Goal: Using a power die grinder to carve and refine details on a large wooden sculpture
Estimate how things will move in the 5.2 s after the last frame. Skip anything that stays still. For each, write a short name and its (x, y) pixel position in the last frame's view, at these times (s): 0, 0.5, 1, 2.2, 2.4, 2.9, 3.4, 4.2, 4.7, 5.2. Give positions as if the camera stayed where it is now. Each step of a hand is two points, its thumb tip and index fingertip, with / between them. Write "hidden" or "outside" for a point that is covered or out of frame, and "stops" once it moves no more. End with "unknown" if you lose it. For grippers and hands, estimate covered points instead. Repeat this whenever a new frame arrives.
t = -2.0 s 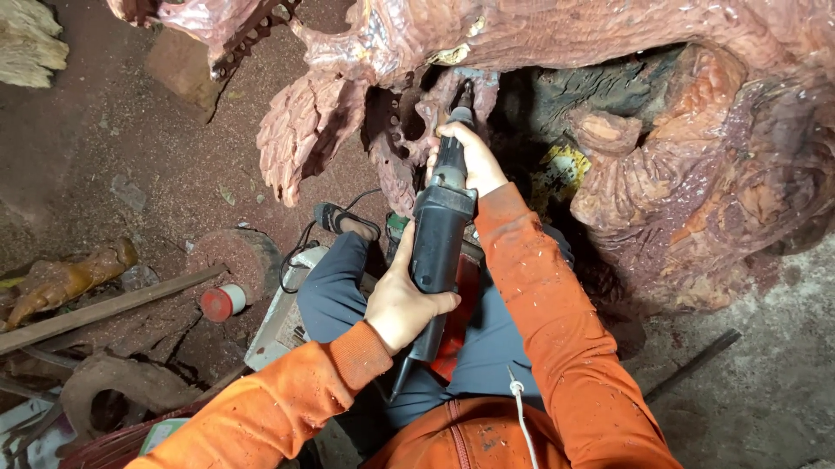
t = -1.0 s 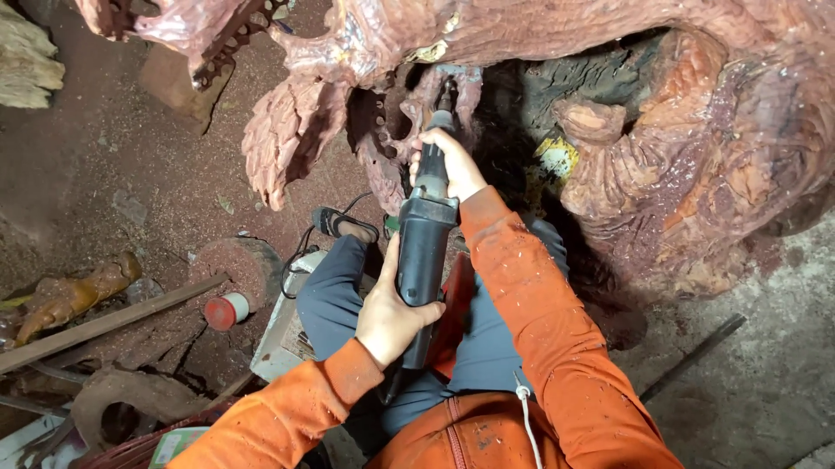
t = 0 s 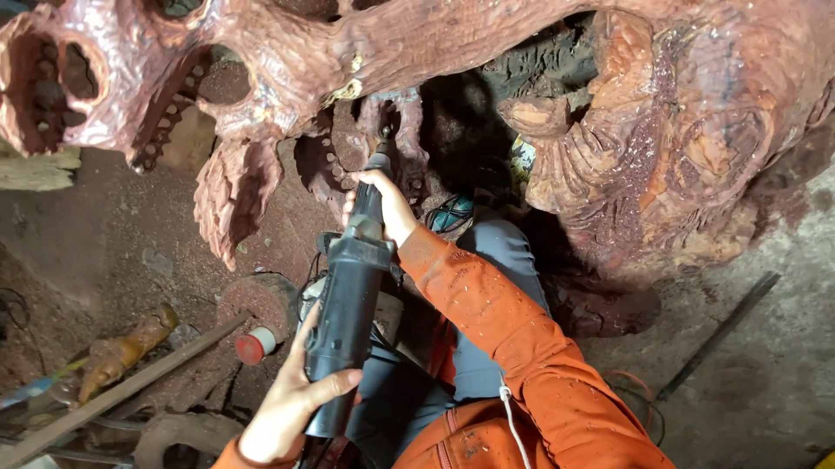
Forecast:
black power die grinder: (352, 280) (361, 249) (375, 263) (371, 246) (375, 256) (381, 271) (374, 292) (401, 296) (413, 293) (409, 288)
left hand: (356, 375)/(316, 303) (383, 321)/(327, 268) (401, 355)/(343, 292) (396, 327)/(339, 274) (397, 344)/(343, 288) (398, 364)/(349, 311) (387, 388)/(345, 323) (425, 385)/(385, 323) (439, 382)/(398, 320) (429, 381)/(390, 318)
right hand: (358, 175)/(356, 177) (362, 148)/(361, 161) (367, 165)/(350, 164) (371, 147)/(356, 158) (367, 157)/(358, 163) (360, 178)/(362, 184) (359, 198)/(363, 204) (372, 206)/(373, 209) (380, 202)/(381, 207) (380, 197)/(384, 208)

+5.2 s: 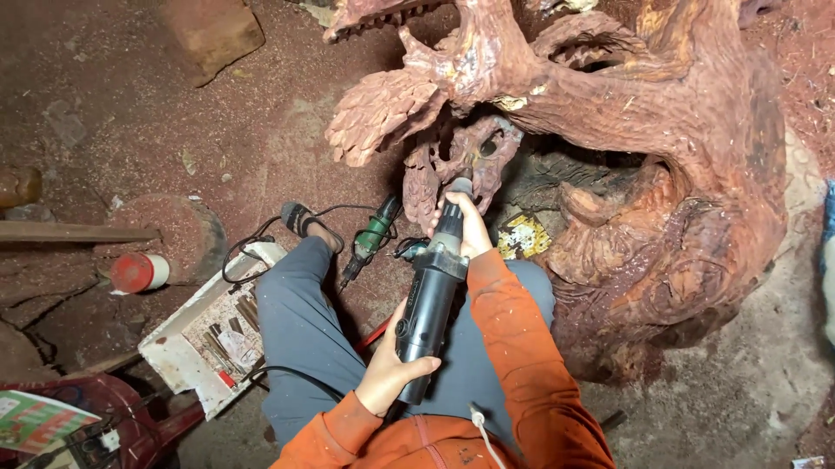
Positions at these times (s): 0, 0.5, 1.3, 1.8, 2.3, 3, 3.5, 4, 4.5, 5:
black power die grinder: (438, 279) (442, 274) (442, 267) (453, 274) (450, 273) (455, 268) (449, 272) (448, 269) (452, 274) (457, 263)
left hand: (439, 361)/(409, 296) (445, 356)/(412, 290) (444, 348)/(414, 285) (467, 354)/(428, 299) (466, 356)/(426, 293) (471, 346)/(430, 295) (460, 353)/(425, 292) (461, 352)/(422, 291) (470, 352)/(428, 299) (475, 342)/(434, 285)

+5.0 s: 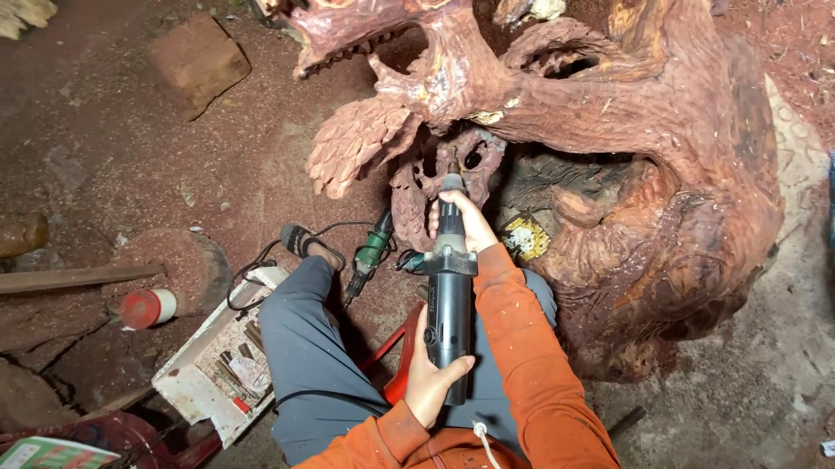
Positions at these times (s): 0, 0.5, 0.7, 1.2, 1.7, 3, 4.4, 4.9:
black power die grinder: (450, 279) (450, 281) (449, 279) (437, 273) (438, 270) (437, 256) (438, 246) (443, 241)
left hand: (473, 358)/(429, 303) (477, 359)/(428, 308) (474, 358)/(430, 303) (443, 353)/(407, 289) (450, 351)/(415, 290) (445, 334)/(412, 273) (448, 321)/(412, 264) (452, 315)/(414, 257)
right hand: (439, 195)/(436, 208) (431, 201)/(430, 208) (433, 198)/(431, 207) (445, 187)/(440, 198) (435, 187)/(433, 196) (444, 170)/(437, 183) (445, 161)/(439, 172) (453, 154)/(445, 167)

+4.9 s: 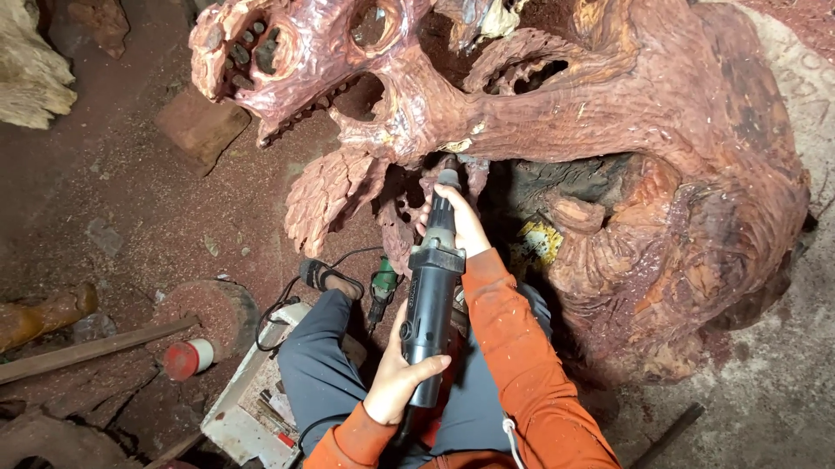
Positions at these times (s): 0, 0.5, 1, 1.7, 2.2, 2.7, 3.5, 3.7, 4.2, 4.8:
black power die grinder: (434, 276) (444, 305) (438, 304) (434, 296) (429, 307) (415, 283) (416, 277) (415, 277) (420, 276) (436, 273)
left hand: (447, 358)/(408, 297) (471, 391)/(422, 333) (458, 391)/(415, 324) (442, 380)/(406, 315) (439, 396)/(402, 330) (418, 363)/(385, 301) (418, 358)/(388, 288) (418, 357)/(389, 290) (424, 356)/(392, 286) (458, 345)/(411, 285)
right hand: (434, 185)/(429, 198) (428, 218)/(424, 226) (432, 215)/(430, 223) (438, 207)/(435, 219) (428, 218)/(426, 232) (428, 202)/(426, 213) (433, 195)/(428, 205) (432, 195)/(427, 207) (435, 194)/(431, 205) (442, 186)/(435, 199)

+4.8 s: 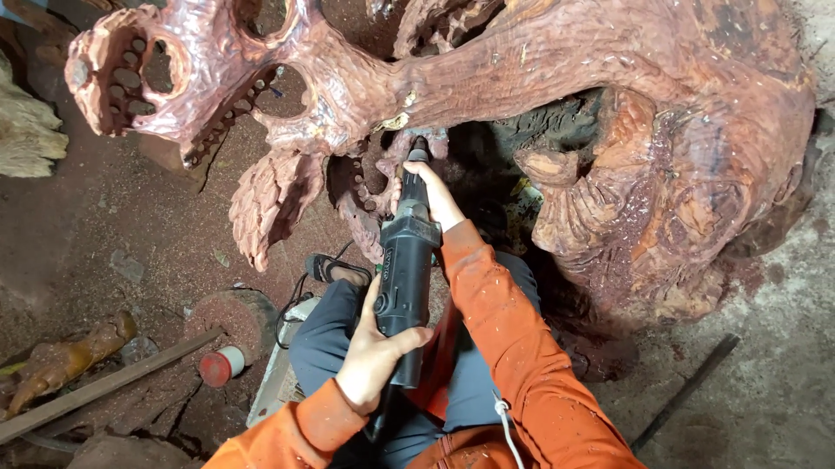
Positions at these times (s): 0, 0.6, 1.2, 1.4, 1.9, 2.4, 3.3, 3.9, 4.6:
black power die grinder: (407, 258) (416, 267) (414, 276) (412, 279) (411, 280) (406, 295) (411, 283) (413, 279) (419, 291)
left hand: (428, 332)/(380, 275) (439, 349)/(390, 295) (435, 361)/(387, 303) (433, 365)/(386, 306) (430, 367)/(388, 306) (419, 383)/(380, 318) (426, 369)/(385, 304) (426, 364)/(386, 301) (429, 374)/(395, 307)
right hand: (403, 164)/(399, 179) (404, 181)/(394, 190) (405, 189)/(394, 193) (399, 193)/(389, 196) (401, 190)/(392, 196) (403, 201)/(393, 200) (408, 189)/(398, 198) (411, 185)/(398, 193) (426, 198)/(418, 211)

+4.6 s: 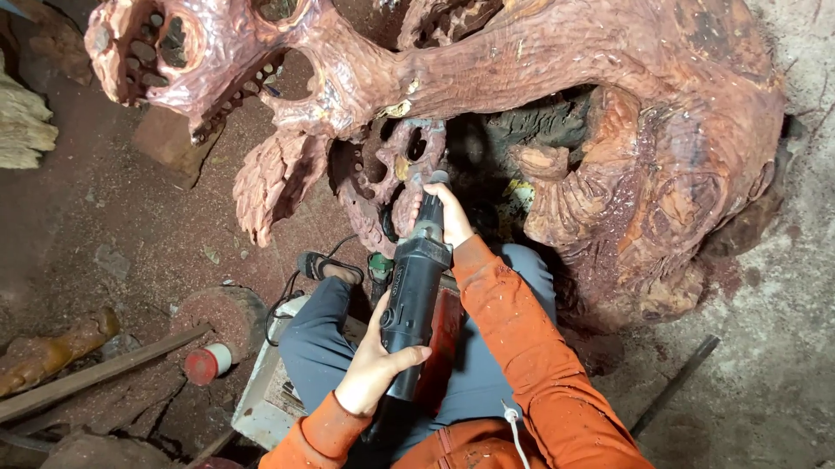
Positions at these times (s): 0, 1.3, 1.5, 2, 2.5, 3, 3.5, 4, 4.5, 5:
black power die grinder: (416, 274) (421, 319) (422, 315) (424, 312) (423, 321) (423, 334) (447, 320) (461, 326) (453, 313) (454, 323)
left hand: (427, 348)/(393, 288) (456, 403)/(403, 352) (463, 396)/(407, 348) (463, 392)/(409, 342) (466, 402)/(409, 351) (466, 415)/(415, 365) (509, 389)/(482, 371) (531, 386)/(500, 366) (522, 380)/(496, 366) (523, 386)/(499, 378)
right hand: (423, 186)/(416, 199) (388, 234)/(389, 246) (385, 235)/(388, 246) (389, 229)/(391, 240) (385, 238)/(386, 249) (385, 244)/(379, 252) (390, 246)/(390, 253) (392, 261)/(387, 265) (389, 248)/(386, 257) (383, 262)/(378, 263)

